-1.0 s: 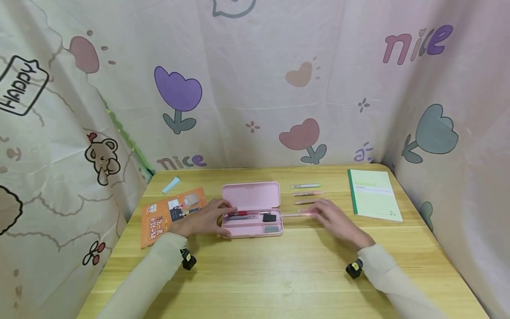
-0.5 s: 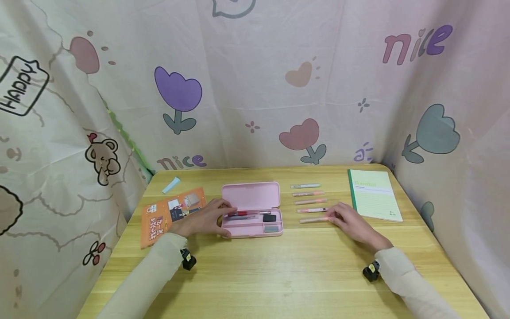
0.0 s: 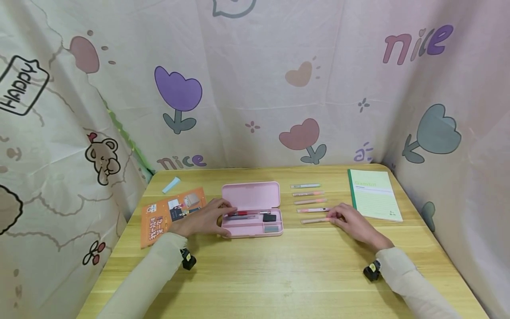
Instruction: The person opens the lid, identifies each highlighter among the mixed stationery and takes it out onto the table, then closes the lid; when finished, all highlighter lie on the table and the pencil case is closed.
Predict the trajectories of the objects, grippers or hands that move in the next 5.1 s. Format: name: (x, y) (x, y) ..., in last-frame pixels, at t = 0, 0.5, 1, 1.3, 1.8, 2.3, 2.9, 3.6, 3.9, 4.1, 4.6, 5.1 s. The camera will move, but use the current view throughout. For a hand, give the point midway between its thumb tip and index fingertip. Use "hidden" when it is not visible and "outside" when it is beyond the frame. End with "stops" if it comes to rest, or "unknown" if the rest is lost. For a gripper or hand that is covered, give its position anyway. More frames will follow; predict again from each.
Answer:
purple highlighter: (243, 217) (243, 217) (243, 217) (243, 217) (243, 217) (243, 217) (244, 219) (282, 211) (310, 219) (317, 225) (323, 229) (322, 230)
right hand: (326, 221) (325, 221) (324, 222) (321, 216) (277, 210) (249, 217) (250, 221) (293, 212) (321, 221) (329, 226) (336, 231) (334, 231)

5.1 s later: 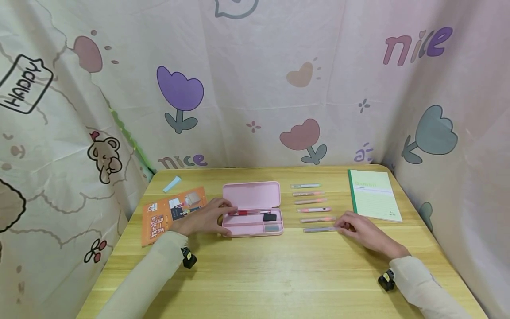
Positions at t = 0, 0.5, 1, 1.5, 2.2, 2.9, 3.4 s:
right hand: (334, 231) (334, 229) (307, 209) (274, 203) (276, 198) (269, 219) (268, 222)

